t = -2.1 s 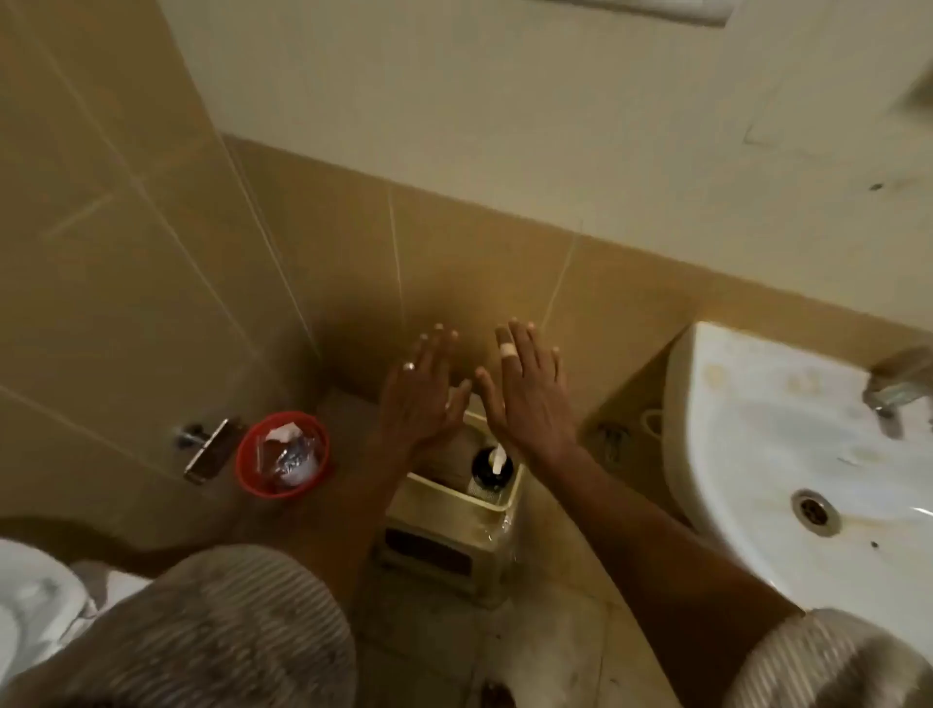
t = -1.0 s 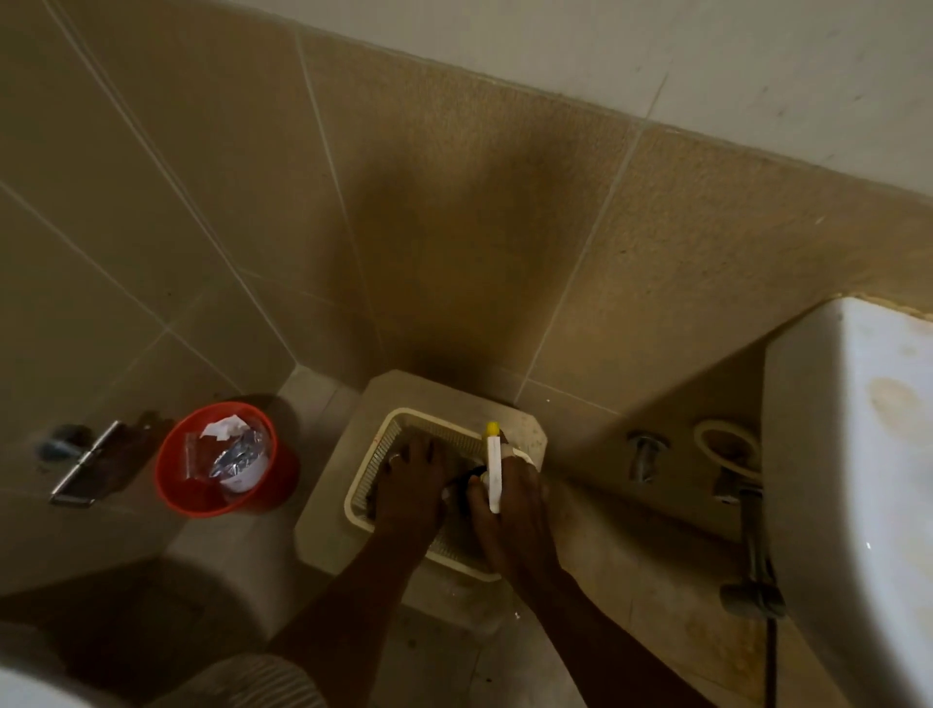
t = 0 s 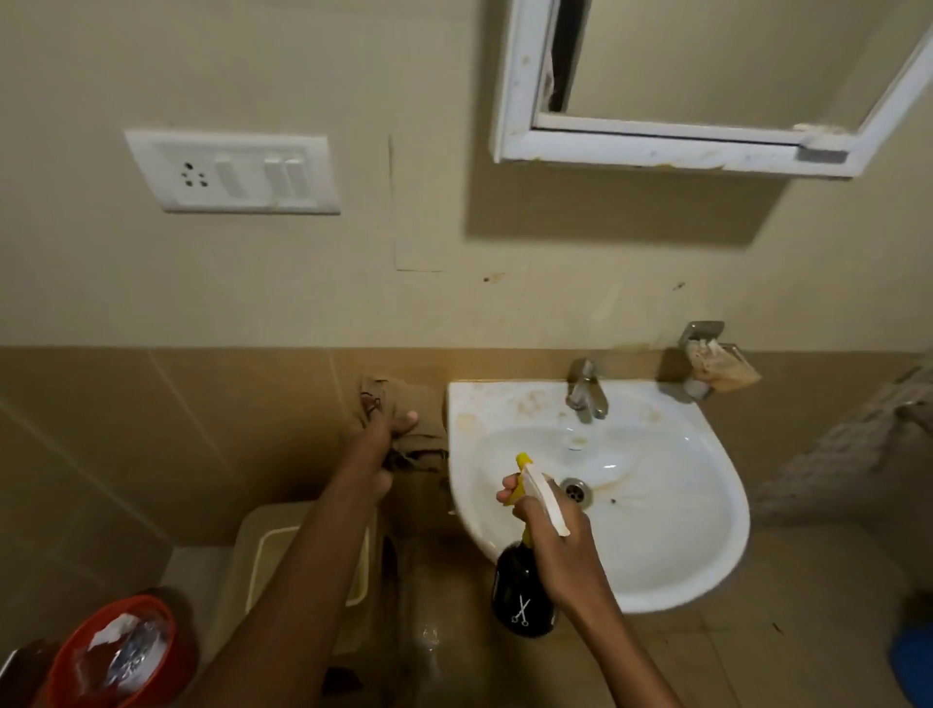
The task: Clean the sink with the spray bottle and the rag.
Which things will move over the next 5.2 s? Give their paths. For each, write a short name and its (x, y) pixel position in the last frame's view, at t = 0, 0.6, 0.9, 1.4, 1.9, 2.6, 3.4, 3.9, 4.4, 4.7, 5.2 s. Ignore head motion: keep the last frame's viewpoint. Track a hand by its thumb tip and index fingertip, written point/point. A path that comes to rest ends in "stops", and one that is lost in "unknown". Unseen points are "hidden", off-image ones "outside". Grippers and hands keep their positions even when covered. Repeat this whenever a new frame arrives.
brown rag: (405, 420) (449, 396) (513, 374) (556, 397) (505, 401) (486, 485) (512, 383) (426, 483) (499, 383) (493, 448) (575, 520)
black spray bottle with yellow and white trigger: (526, 569) (612, 535) (623, 520) (609, 497) (586, 451) (572, 460) (614, 474) (594, 473) (597, 465) (605, 469) (623, 486)
left hand: (419, 420)/(406, 407) (444, 409)/(438, 389) (476, 395)/(492, 354) (541, 416)/(565, 391) (490, 416)/(515, 396) (482, 516)/(495, 489) (500, 400)/(515, 384) (441, 502)/(446, 503) (482, 410)/(505, 393) (485, 479)/(497, 465) (548, 511)/(565, 508)
right hand: (520, 486)/(504, 490) (584, 455)/(576, 478) (602, 444)/(594, 464) (593, 432)/(584, 445) (562, 393)/(557, 405) (554, 398)/(544, 404) (600, 413)/(582, 417) (593, 411)/(576, 414) (591, 405)/(576, 405) (599, 407)/(582, 410) (608, 417)/(592, 426)

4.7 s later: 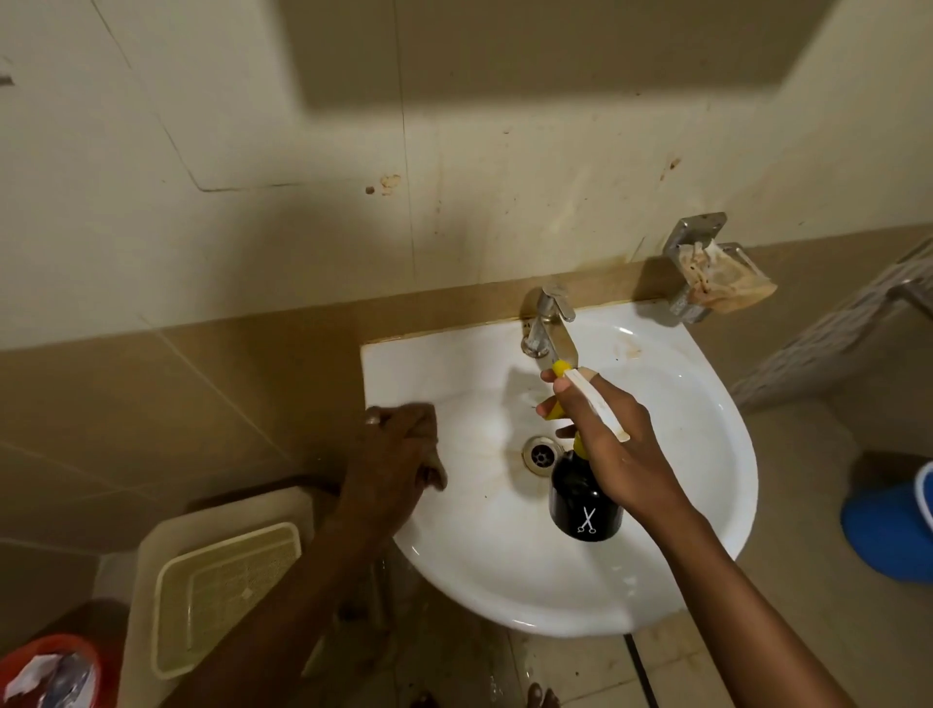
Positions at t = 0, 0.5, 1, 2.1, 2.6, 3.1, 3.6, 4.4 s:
brown rag: (420, 450) (542, 553) (465, 470) (595, 579) (533, 462) (541, 482) (655, 564) (523, 628)
black spray bottle with yellow and white trigger: (583, 479) (609, 502) (659, 574) (710, 552) (769, 502) (751, 520) (790, 492) (812, 502)
left hand: (420, 481)/(434, 462) (507, 534)/(530, 520) (479, 479)/(474, 444) (588, 569)/(578, 568) (530, 474)/(543, 444) (549, 499)/(547, 459) (624, 559)/(641, 575) outside/(557, 665)
right hand: (566, 376)/(542, 378) (581, 391)/(558, 403) (583, 475)/(595, 507) (649, 446)/(646, 481) (734, 382)/(700, 390) (720, 409)/(687, 408) (770, 372)/(733, 367) (799, 375)/(750, 367)

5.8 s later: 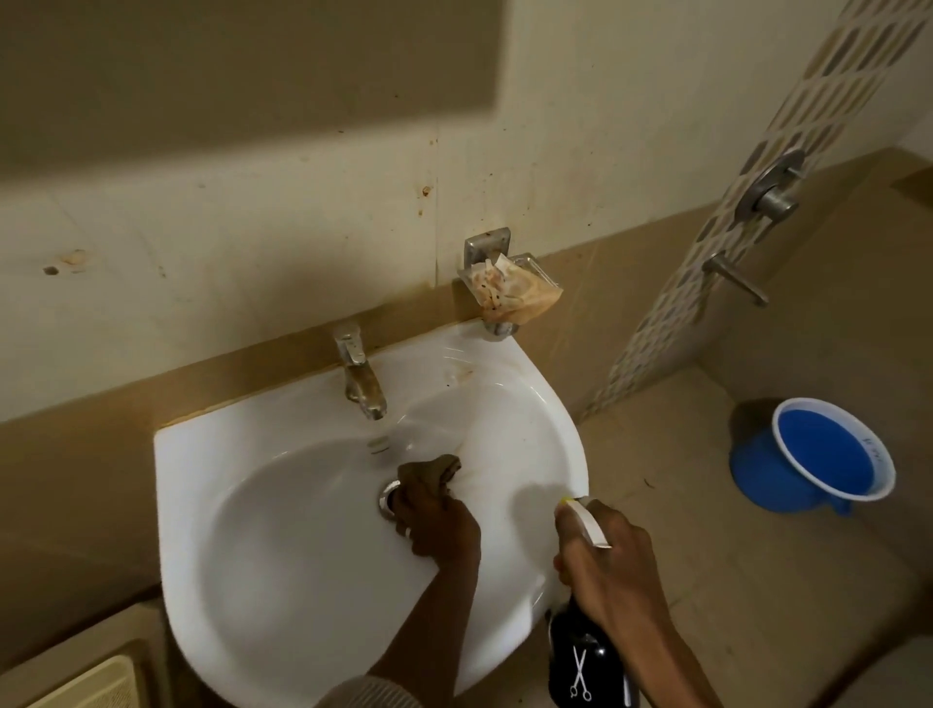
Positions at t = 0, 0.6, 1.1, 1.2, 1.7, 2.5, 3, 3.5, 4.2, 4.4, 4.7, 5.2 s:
brown rag: (432, 479) (540, 410) (546, 428) (469, 425) (544, 498) (486, 451) (586, 480) outside (471, 517) (473, 560) (484, 536) (402, 460)
black spray bottle with yellow and white trigger: (589, 639) (665, 603) (708, 596) (693, 592) (684, 597) (764, 619) (678, 537) (661, 535) (638, 586) (623, 580) (569, 527) (542, 519)
left hand: (445, 502)/(411, 475) (553, 443)/(538, 402) (534, 436)/(543, 420) (481, 436)/(479, 436) (537, 519)/(562, 486) (500, 457)/(502, 454) (568, 503)/(596, 477) outside (467, 532)/(492, 521) (462, 565)/(486, 558) (467, 513)/(487, 524) (423, 468)/(397, 427)
right hand: (566, 502)/(555, 525) (668, 465)/(645, 503) (732, 451)/(694, 456) (722, 450)/(687, 456) (710, 455)/(676, 463) (802, 477)/(754, 482) (662, 422)/(639, 437) (644, 407)/(620, 418) (616, 458)/(587, 463) (596, 455)/(573, 454) (550, 409)/(535, 432) (507, 412)/(508, 450)

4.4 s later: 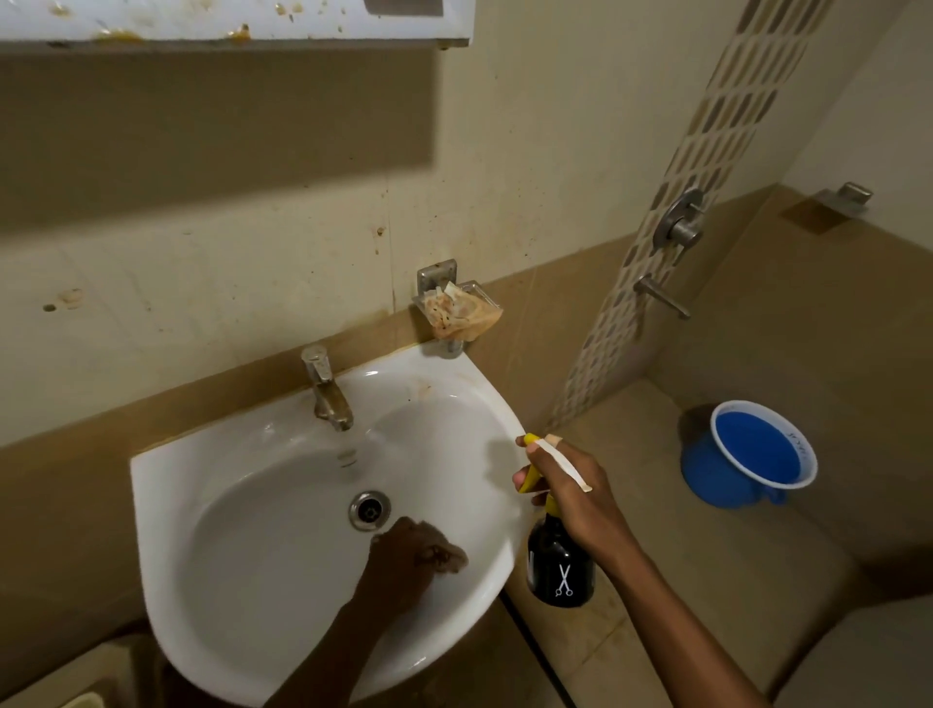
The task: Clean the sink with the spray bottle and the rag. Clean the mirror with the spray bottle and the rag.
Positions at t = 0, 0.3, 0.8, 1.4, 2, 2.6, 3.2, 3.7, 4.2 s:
brown rag: (437, 553) (445, 526) (369, 464) (403, 372) (516, 418) (546, 558) (400, 485) (329, 597) hidden
black spray bottle with yellow and white trigger: (558, 545) (513, 505) (492, 503) (542, 509) (583, 485) (607, 457) (603, 497) (524, 510) hidden
left hand: (428, 558)/(450, 551) (429, 507)/(447, 515) (388, 470)/(363, 435) (415, 390)/(403, 361) (524, 431)/(534, 407) (530, 509)/(543, 522) (392, 505)/(410, 476) (317, 585)/(301, 570) unknown
right hand: (532, 442)/(515, 445) (493, 407)/(482, 428) (458, 414)/(461, 447) (519, 414)/(514, 443) (580, 390)/(568, 426) (626, 356)/(598, 366) (608, 393)/(584, 391) (498, 389)/(474, 410) unknown

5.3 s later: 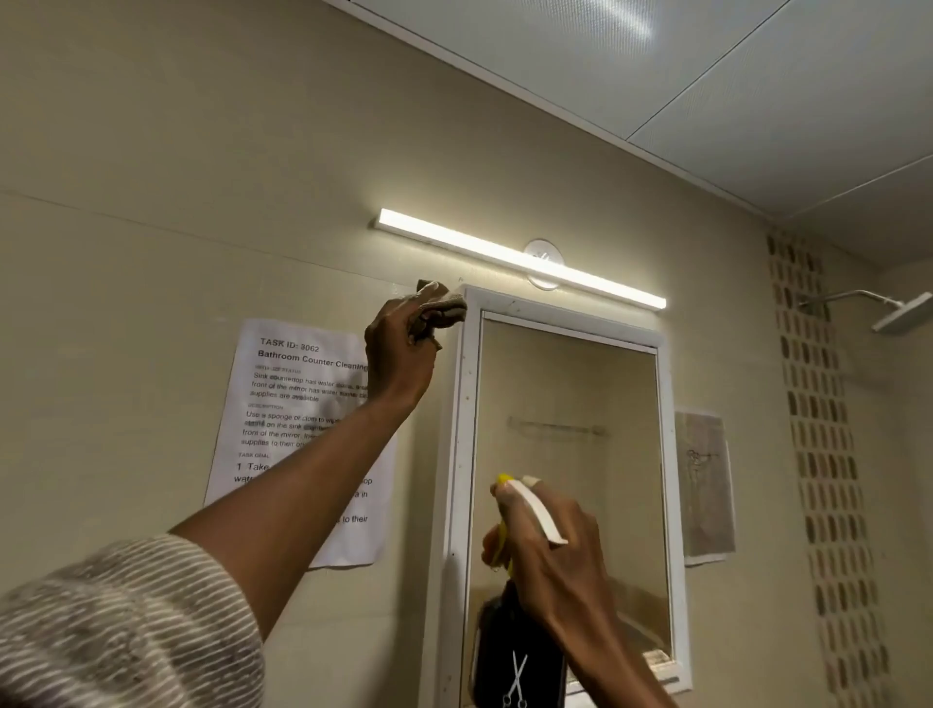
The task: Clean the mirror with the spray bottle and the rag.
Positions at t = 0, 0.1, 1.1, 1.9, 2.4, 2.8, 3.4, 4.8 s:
brown rag: (437, 309) hidden hidden (455, 675) outside (388, 532) (534, 264) (620, 344)
black spray bottle with yellow and white trigger: (519, 631) hidden hidden (570, 667) outside (579, 519) (626, 435) (764, 496)

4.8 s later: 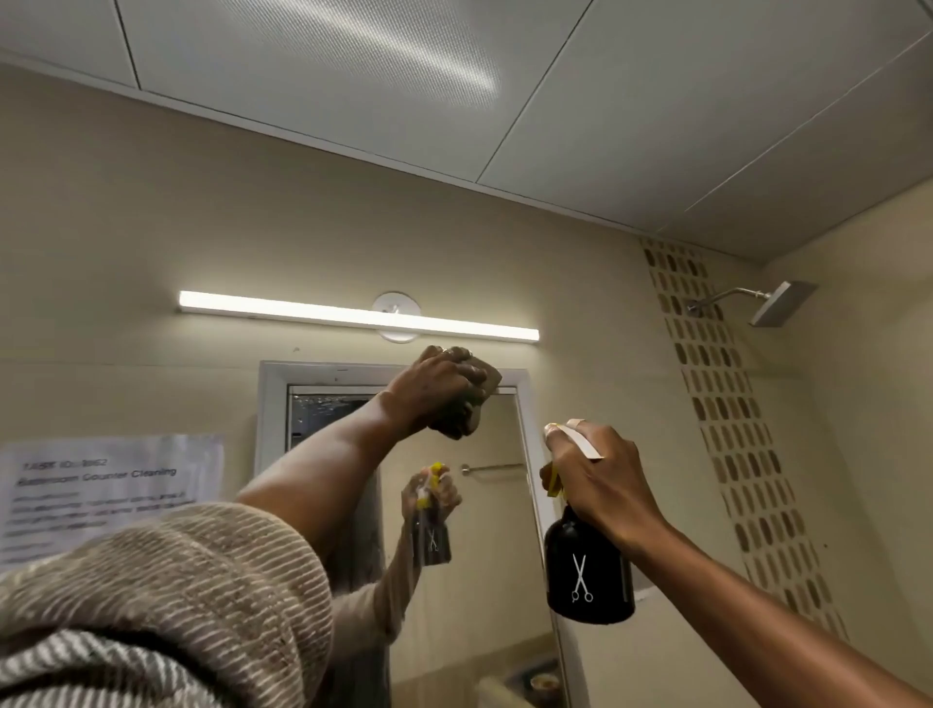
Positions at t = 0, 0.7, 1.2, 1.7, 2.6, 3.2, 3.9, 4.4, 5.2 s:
brown rag: (462, 391) (318, 380) (256, 391) (272, 681) (514, 386) (552, 450) (540, 492) (575, 676) outside
black spray bottle with yellow and white trigger: (586, 547) (438, 564) (384, 612) (363, 647) (626, 581) outside outside outside outside
left hand: (451, 414)/(480, 391) (304, 406)/(330, 389) (238, 417)/(272, 396) (275, 633)/(271, 643) (500, 411)/(520, 371) (539, 453)/(559, 428) (559, 508)/(557, 484) outside/(595, 670) outside
right hand: (550, 425)/(545, 465) (413, 417)/(402, 451) (362, 447)/(352, 486) (346, 474)/(337, 511) (595, 470)/(594, 507) (623, 630)/(634, 672) outside outside outside

